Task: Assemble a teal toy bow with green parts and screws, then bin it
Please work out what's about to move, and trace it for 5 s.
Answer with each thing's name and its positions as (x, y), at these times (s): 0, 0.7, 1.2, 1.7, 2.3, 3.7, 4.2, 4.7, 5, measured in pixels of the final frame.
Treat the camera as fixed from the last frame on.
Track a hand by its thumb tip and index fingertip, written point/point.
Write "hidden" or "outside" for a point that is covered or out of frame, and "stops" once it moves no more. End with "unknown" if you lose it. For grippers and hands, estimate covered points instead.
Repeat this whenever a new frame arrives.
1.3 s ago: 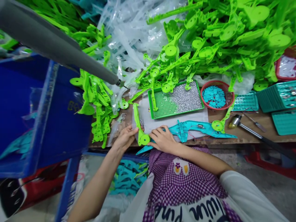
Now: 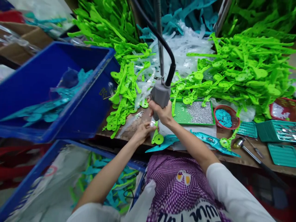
grey electric screwdriver: (160, 97) (151, 105) (191, 91) (192, 81) (193, 82) (178, 107) (159, 111) (153, 116) (186, 95)
teal toy bow body: (192, 138) (192, 137) (190, 139) (193, 138) (194, 137) (193, 133) (193, 133) (195, 133) (186, 133)
green plastic arm with disc: (157, 133) (158, 135) (157, 128) (158, 125) (159, 123) (160, 123) (160, 131) (160, 124) (160, 121)
left hand: (159, 127)/(156, 124) (158, 129)/(156, 125) (158, 125)/(156, 121) (157, 130)/(155, 122) (159, 131)/(155, 120) (155, 135)/(156, 123) stops
right hand: (147, 100)/(148, 105) (134, 114)/(145, 115) (169, 95)/(166, 98) (180, 81)/(179, 87) (183, 81)/(181, 87) (152, 123)/(149, 118) (140, 124)/(144, 122) (135, 131)/(142, 127) (161, 110)/(162, 111)

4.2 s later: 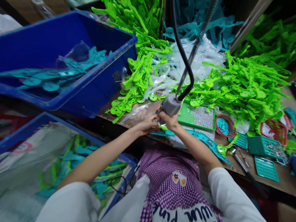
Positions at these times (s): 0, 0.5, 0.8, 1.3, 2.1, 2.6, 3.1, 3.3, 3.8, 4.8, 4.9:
grey electric screwdriver: (170, 106) (163, 109) (202, 97) (200, 91) (199, 85) stops
small black-handled hammer: (243, 166) (243, 166) (243, 166) (243, 166) (243, 166) (243, 166) (243, 166) (243, 166) (246, 168) (274, 184) (276, 182)
teal toy bow body: (194, 134) (195, 135) (186, 133) (186, 135) (194, 135) (195, 137) (192, 134) (188, 133) (189, 131) (192, 134) (192, 133)
green plastic arm with disc: (163, 126) (163, 120) (164, 117) (159, 118) (167, 106) (161, 115) stops
green plastic arm with disc: (225, 147) (225, 147) (225, 147) (225, 147) (225, 147) (225, 147) (226, 145) (218, 146) stops
left hand: (160, 128)/(161, 119) (162, 128)/(161, 119) (161, 128)/(160, 118) (156, 129)/(151, 119) (180, 117)/(181, 113) (157, 123)/(158, 120) (200, 148)/(205, 143) (197, 149)/(202, 147) (197, 144)/(196, 145) (201, 145)/(200, 145) (201, 145)/(200, 145)
right hand: (157, 112)/(157, 112) (150, 118)/(154, 117) (181, 103)/(178, 106) (190, 106)/(193, 99) (189, 148)/(186, 144) (194, 155)/(190, 151) (226, 154)/(222, 151) (237, 156)/(232, 152) (239, 160)/(236, 158) (277, 177)/(277, 181) (278, 178)/(278, 182)

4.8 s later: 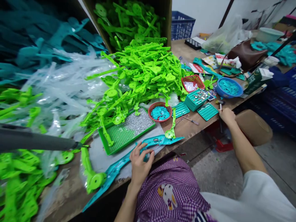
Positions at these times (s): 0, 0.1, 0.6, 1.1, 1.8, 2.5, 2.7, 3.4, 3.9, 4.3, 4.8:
small black-handled hammer: (221, 115) (221, 113) (221, 113) (225, 111) (142, 127) (141, 121) (129, 128) (149, 122) (136, 123) (128, 134) (155, 117)
left hand: (152, 152)/(152, 152) (152, 152)/(152, 152) (147, 160)/(147, 154) (114, 159)/(113, 150) (114, 135)/(102, 123) (106, 137)/(103, 126) (106, 137)/(102, 126) (106, 137)/(101, 127) (104, 136)/(101, 127) stops
right hand: (218, 110)/(221, 111) (219, 110)/(221, 111) (217, 114)/(220, 112) (220, 115)/(219, 113) (146, 127)/(146, 123) (147, 120)/(147, 117) (134, 128)/(135, 125) (153, 120)/(157, 118) (141, 123)/(146, 121) (133, 131)/(138, 128) (160, 120)/(162, 120)

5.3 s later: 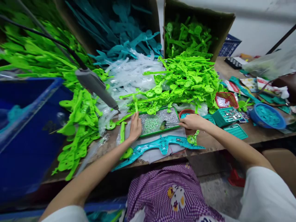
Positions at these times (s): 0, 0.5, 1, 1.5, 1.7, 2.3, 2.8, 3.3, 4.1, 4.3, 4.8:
small black-handled hammer: (178, 125) (158, 126) (189, 125) (255, 139) (253, 134) (249, 135) stops
green tray of screws: (158, 122) (158, 122) (158, 122) (158, 122) (158, 122) (158, 122) (158, 122) (156, 119) (157, 116) (158, 115) (156, 122)
left hand: (140, 119)/(139, 112) (139, 118)/(139, 111) (141, 119)/(139, 111) (133, 119)/(134, 108) (135, 122)/(137, 117) (154, 117)/(158, 112) (146, 115)/(146, 108) (139, 121)/(138, 120) (142, 111)/(141, 111) (144, 111)/(142, 113) (137, 128)/(137, 127)
right hand: (179, 124)/(183, 125) (159, 125)/(163, 125) (195, 129)/(193, 131) (254, 141)/(253, 141) (249, 138)/(250, 138) (179, 118)/(175, 117) (166, 115)/(162, 115) (173, 118)/(171, 112) (174, 119)/(173, 114) (176, 119)/(173, 115) (176, 121)/(172, 117)

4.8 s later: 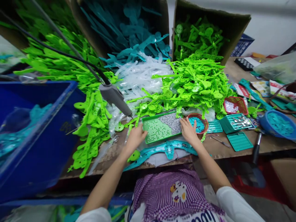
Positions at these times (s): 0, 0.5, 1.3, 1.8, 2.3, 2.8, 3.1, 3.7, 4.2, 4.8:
teal toy bow body: (169, 149) (169, 149) (169, 149) (169, 149) (169, 149) (170, 147) (172, 147) (173, 146) (182, 144) (182, 144)
left hand: (144, 131)/(144, 130) (137, 126)/(136, 120) unknown
right hand: (182, 126)/(178, 121) (167, 142)/(163, 138) (178, 147)/(173, 145) (219, 135)/(218, 135) (220, 143)/(219, 146) (217, 152)/(216, 154) (212, 149)/(209, 146) (225, 134)/(221, 139) (212, 136)/(211, 140) (218, 141)/(213, 142)

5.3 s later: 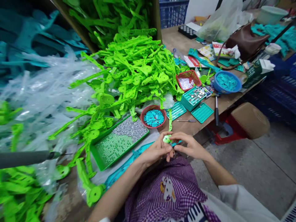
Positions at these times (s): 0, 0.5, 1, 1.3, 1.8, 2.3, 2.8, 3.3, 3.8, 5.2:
teal toy bow body: (138, 153) (138, 153) (137, 152) (136, 152) (139, 163) (139, 159) stops
green plastic arm with disc: (168, 135) (169, 129) (169, 130) (169, 130) (169, 131) stops
left hand: (174, 146)/(175, 135) (170, 140)/(175, 137) (171, 139)/(172, 138) (171, 141)/(173, 138) (170, 138)/(171, 137) (164, 120)/(168, 119) (166, 121)/(168, 124) (164, 123)/(168, 126) (165, 124)/(171, 121) (165, 126)/(169, 128)
right hand: (172, 147)/(167, 140) (172, 136)/(173, 134) (172, 138)/(173, 137) (174, 137)/(173, 139) (173, 137)/(172, 138) (171, 116)/(171, 117) stops

